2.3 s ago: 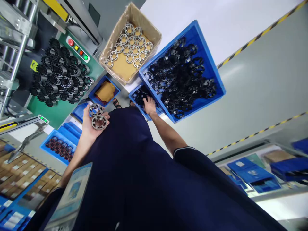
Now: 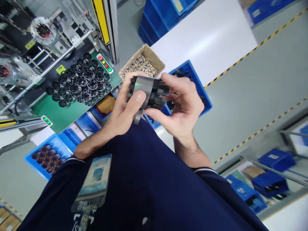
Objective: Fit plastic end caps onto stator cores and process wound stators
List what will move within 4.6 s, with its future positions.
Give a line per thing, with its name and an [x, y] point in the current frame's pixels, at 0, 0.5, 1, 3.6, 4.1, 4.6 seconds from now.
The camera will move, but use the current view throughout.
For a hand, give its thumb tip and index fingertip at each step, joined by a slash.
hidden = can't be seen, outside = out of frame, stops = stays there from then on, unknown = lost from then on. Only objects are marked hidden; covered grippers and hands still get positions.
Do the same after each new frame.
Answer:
steel stator core: [143, 90] [130, 101] [126, 111] hidden hidden [94, 107]
steel stator core: [138, 118] [124, 130] hidden hidden hidden [100, 121]
black plastic end cap: [160, 94] [152, 104] [143, 115] hidden hidden [97, 105]
black plastic end cap: hidden hidden hidden [124, 113] [119, 117] [106, 119]
left hand: [142, 92]/[145, 80] [124, 110]/[136, 86] [129, 137]/[134, 101] unknown

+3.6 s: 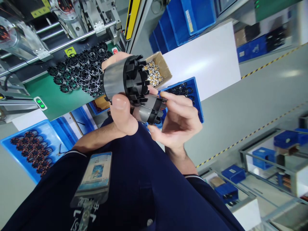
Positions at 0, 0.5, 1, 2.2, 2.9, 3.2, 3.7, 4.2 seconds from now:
steel stator core: hidden hidden [110, 99] [69, 90] hidden hidden hidden hidden
steel stator core: hidden hidden [114, 114] [82, 94] hidden hidden hidden hidden
black plastic end cap: [157, 111] [152, 114] [121, 114] hidden hidden hidden hidden hidden
right hand: [140, 128]/[164, 104] [137, 128]/[155, 101] [125, 118]/[119, 90] [126, 120]/[126, 116] [162, 104]/[165, 103] [163, 109]/[164, 106] [170, 108]/[165, 107] [164, 105]/[163, 103]

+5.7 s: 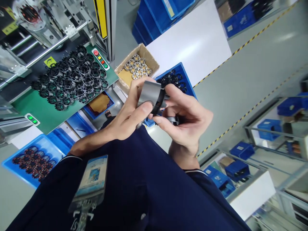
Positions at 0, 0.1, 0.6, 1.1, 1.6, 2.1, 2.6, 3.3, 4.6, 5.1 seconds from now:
steel stator core: [149, 95] [149, 95] [141, 98] [141, 100] [141, 104] [132, 98] [116, 84] [107, 86] hidden [108, 80]
steel stator core: [140, 123] [138, 122] [132, 115] [133, 127] [132, 130] [129, 126] [127, 116] [120, 119] hidden [118, 107]
black plastic end cap: [161, 102] [160, 103] [155, 100] [155, 102] [154, 106] [143, 99] [130, 83] [122, 84] hidden [120, 77]
black plastic end cap: [175, 119] [174, 119] [171, 115] [169, 116] [167, 118] [150, 109] [136, 120] [134, 122] [132, 110] [127, 106]
left hand: [144, 116]/[156, 84] [143, 120]/[153, 84] [150, 121]/[147, 84] [132, 105]/[145, 91] [140, 114]/[147, 99] [121, 108]/[137, 89] [108, 86]/[148, 76] [96, 76]/[123, 91] unknown
right hand: [149, 118]/[169, 86] [149, 119]/[170, 86] [146, 117]/[158, 84] [140, 115]/[153, 90] [136, 116]/[158, 86] [152, 112]/[161, 93] [129, 135]/[142, 127] [137, 114]/[137, 106] [131, 126]/[136, 100] [128, 119]/[128, 97]

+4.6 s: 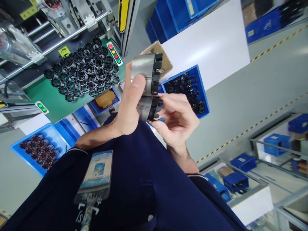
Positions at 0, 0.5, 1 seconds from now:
steel stator core: hidden [134, 74] [139, 93]
steel stator core: hidden [140, 104] [161, 112]
black plastic end cap: hidden [148, 72] [146, 85]
black plastic end cap: [155, 108] [151, 104] [164, 103]
right hand: [150, 126]/[162, 99] [149, 118]/[156, 94] [159, 129]/[158, 100]

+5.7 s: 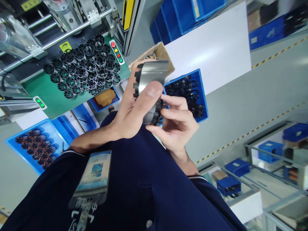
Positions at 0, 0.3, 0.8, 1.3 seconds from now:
steel stator core: hidden [143, 80] [143, 85] [160, 109]
steel stator core: hidden [143, 112] [144, 116] [153, 134]
black plastic end cap: [158, 112] [154, 112] [154, 117] hidden
black plastic end cap: hidden [164, 113] [167, 120] [175, 111]
right hand: [145, 130]/[164, 110] [155, 132]/[193, 85] [149, 144]/[184, 109] [154, 137]/[175, 99]

